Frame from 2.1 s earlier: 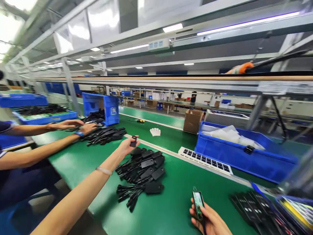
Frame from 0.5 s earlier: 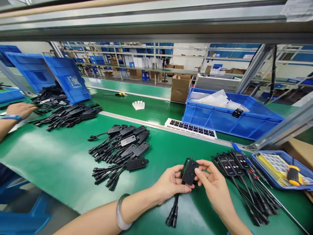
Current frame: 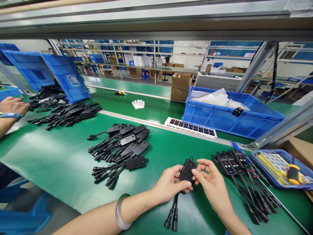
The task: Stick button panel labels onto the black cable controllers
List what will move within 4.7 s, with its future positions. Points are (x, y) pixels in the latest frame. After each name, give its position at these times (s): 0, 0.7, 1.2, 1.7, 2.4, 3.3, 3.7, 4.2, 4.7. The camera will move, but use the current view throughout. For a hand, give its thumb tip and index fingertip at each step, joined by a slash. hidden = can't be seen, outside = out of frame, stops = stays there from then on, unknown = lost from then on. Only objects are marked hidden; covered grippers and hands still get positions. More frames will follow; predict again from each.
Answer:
black cable controller: (187, 172) (175, 160) (167, 155) (160, 151) stops
black plastic controller cover: (188, 171) (176, 159) hidden hidden hidden hidden hidden hidden hidden
sheet of button panel labels: (191, 127) (191, 127) (183, 124) (173, 216) outside (169, 229) (169, 227) (169, 226) (169, 224)
left hand: (196, 185)/(192, 174) (176, 168)/(178, 158) (164, 151)/(167, 143) (186, 195)/(189, 194) outside outside outside outside/(184, 232) outside
right hand: (195, 168)/(196, 162) (190, 140)/(188, 141) (195, 127)/(195, 132) outside/(194, 217) outside outside outside outside outside

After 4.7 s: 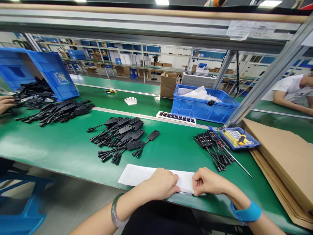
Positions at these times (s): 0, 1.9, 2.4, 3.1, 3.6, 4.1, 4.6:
sheet of button panel labels: (163, 178) (151, 173) (150, 170) (169, 170) (170, 169) (170, 167) (173, 170)
left hand: (179, 190)/(173, 186) (161, 185)/(161, 183) (156, 184)/(153, 183) (144, 174)/(144, 174) (142, 175)/(142, 175) (137, 170)/(138, 172) (151, 173)/(150, 172)

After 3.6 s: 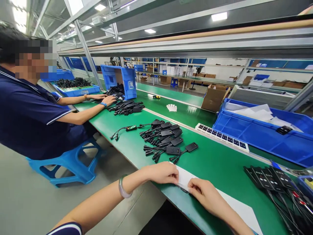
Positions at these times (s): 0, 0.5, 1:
left hand: (176, 183)/(176, 184) (172, 176)/(173, 178) (187, 186)/(184, 183)

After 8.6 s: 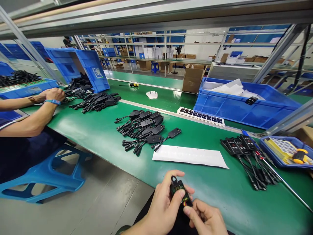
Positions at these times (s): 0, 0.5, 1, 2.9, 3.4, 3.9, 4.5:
sheet of button panel labels: (190, 156) (190, 156) (190, 156) (190, 156) (190, 156) (190, 156) (190, 149)
open controller with green circuit board: (180, 193) (184, 196) (186, 196) (185, 186) (185, 199) (184, 172) (204, 163)
left hand: (185, 189)/(183, 176) (187, 188)/(188, 184) (192, 192)/(190, 200) (189, 175)/(191, 173) (185, 183)/(190, 184) (191, 177)/(190, 176) (208, 175)/(211, 172)

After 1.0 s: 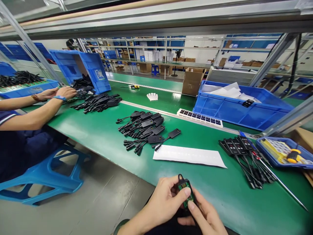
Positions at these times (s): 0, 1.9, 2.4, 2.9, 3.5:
sheet of button panel labels: (189, 155) (189, 155) (189, 155) (189, 155) (190, 148)
open controller with green circuit board: (186, 193) (185, 183) (185, 196) (184, 170) (203, 161)
left hand: (191, 188)/(190, 196) (189, 172)/(191, 171) (185, 180)/(190, 181) (191, 174)/(190, 174) (207, 172)/(209, 169)

